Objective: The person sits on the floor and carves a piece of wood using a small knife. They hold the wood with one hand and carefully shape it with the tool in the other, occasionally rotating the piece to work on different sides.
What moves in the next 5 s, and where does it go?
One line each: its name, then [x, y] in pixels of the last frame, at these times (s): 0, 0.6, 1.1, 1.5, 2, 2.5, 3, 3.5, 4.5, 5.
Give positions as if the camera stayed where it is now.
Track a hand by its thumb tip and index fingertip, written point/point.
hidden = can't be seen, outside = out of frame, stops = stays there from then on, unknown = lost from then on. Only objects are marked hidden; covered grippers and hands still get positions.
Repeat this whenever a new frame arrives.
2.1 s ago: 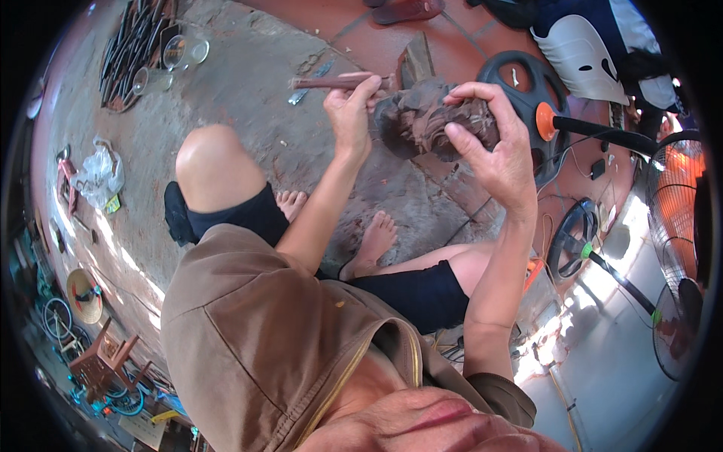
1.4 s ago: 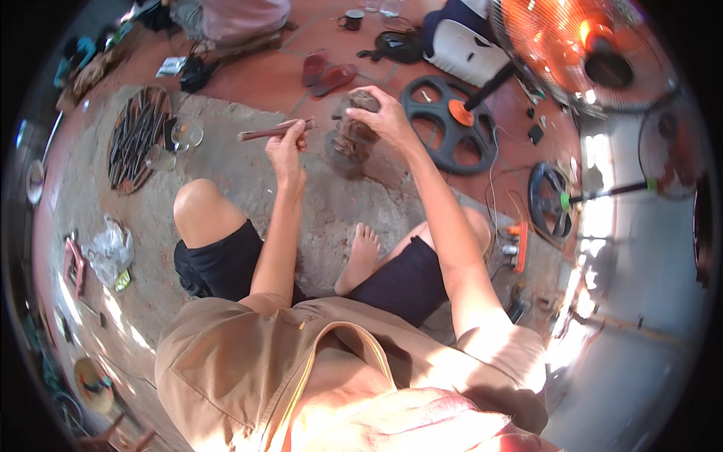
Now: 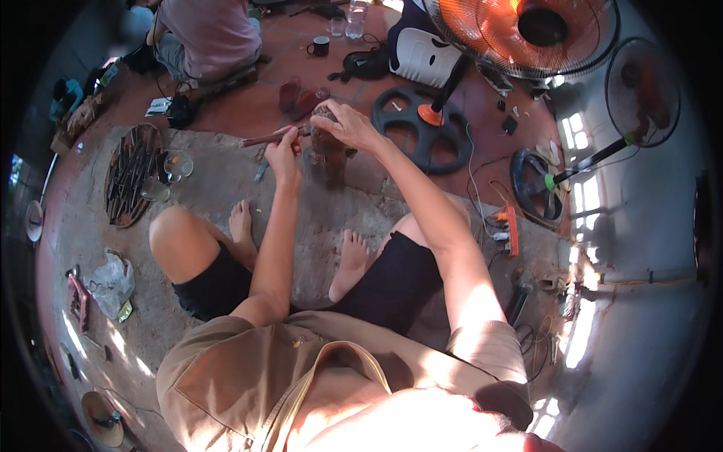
dark carved wooden figure: [328, 147] [325, 134] [323, 131] [327, 129] [321, 129] stops
left hand: [292, 128]/[291, 126] [304, 131]/[305, 129] [303, 135]/[304, 133] [306, 135]/[307, 133] [296, 135]/[297, 133] stops
right hand: [314, 121]/[322, 110] [329, 98]/[328, 105] [333, 95]/[331, 105] [335, 97]/[331, 104] stops

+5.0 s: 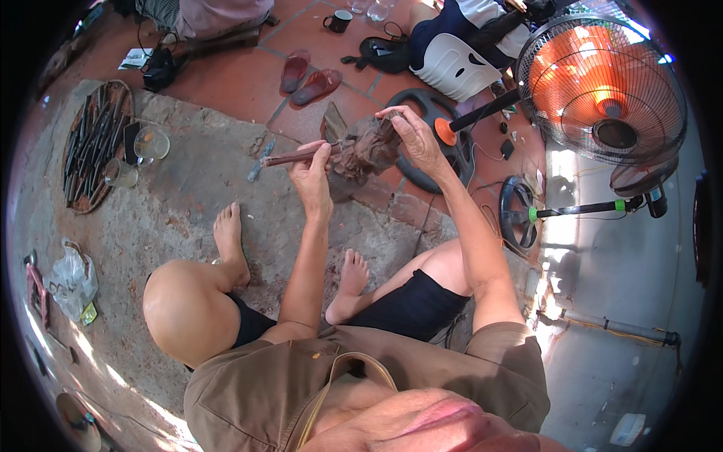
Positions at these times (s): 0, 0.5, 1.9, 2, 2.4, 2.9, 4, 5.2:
wooden-handled carving knife: [298, 156] [296, 154] [342, 136] [354, 129] [335, 134] [336, 128] [340, 137] [354, 132]
left hand: [325, 146]/[325, 142] [321, 142]/[321, 141] [372, 142]/[367, 138] [375, 135]/[369, 129] [360, 140]/[354, 136] [363, 134]/[360, 132] [356, 142]/[350, 138] [370, 137]/[362, 137]
right hand: [397, 118]/[385, 118] [399, 115]/[383, 114] [387, 108]/[376, 107] [385, 108]/[373, 107] [385, 109]/[374, 103] [385, 106]/[373, 102] [377, 106]/[369, 107] [383, 110]/[373, 112]

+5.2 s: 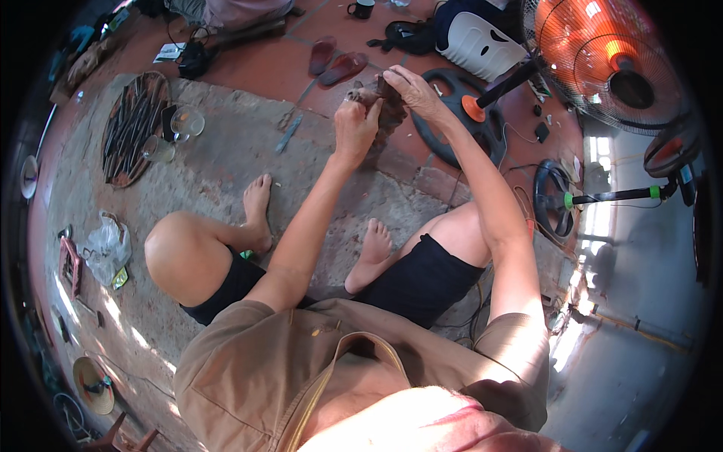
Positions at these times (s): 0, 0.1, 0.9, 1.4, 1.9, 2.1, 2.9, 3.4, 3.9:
left hand: [380, 101]/[374, 102] [379, 108]/[371, 106] [385, 101]/[382, 100] [383, 101]/[378, 99] [380, 103]/[376, 102] [375, 111]/[370, 110] [372, 106]/[370, 105] [368, 106]/[363, 105] [363, 110]/[357, 108]

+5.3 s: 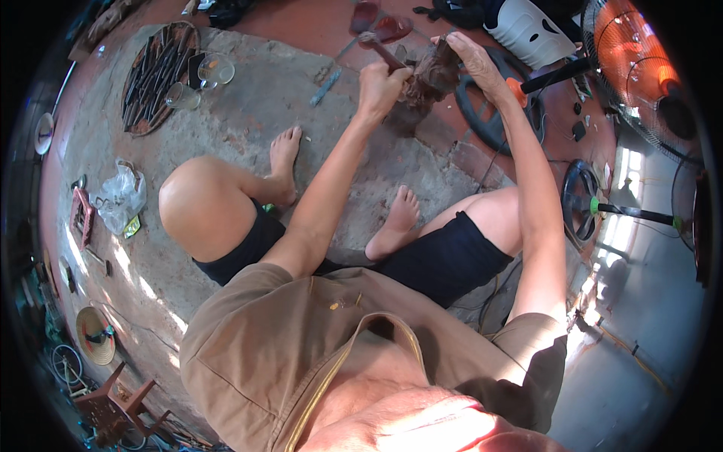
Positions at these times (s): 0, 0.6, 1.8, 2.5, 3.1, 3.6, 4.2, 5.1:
wooden-handled carving knife: [387, 55] [382, 46] [386, 60] [395, 60] [400, 66] [393, 65] stops
left hand: [408, 71]/[406, 73] [410, 51]/[410, 51] [413, 66]/[411, 69] [418, 65]/[416, 67] [413, 73]/[408, 72] stops

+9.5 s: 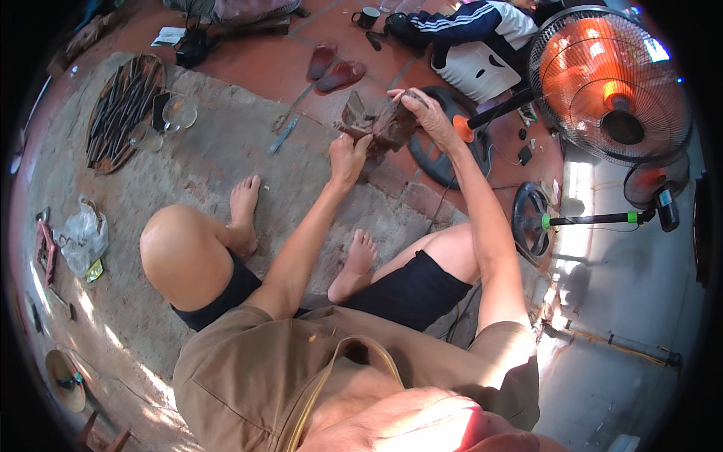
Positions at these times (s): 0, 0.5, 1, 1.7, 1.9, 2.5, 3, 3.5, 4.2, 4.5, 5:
wooden-handled carving knife: [355, 132] [352, 128] [344, 123] [345, 120] [343, 120] [331, 115] [330, 113] [333, 113] stops
left hand: [368, 136]/[364, 134] [369, 135]/[364, 133] [363, 129]/[360, 130] [369, 124]/[366, 124] [367, 123]/[366, 124] [360, 118]/[358, 122] [357, 118]/[355, 119] [361, 118]/[358, 122] stops

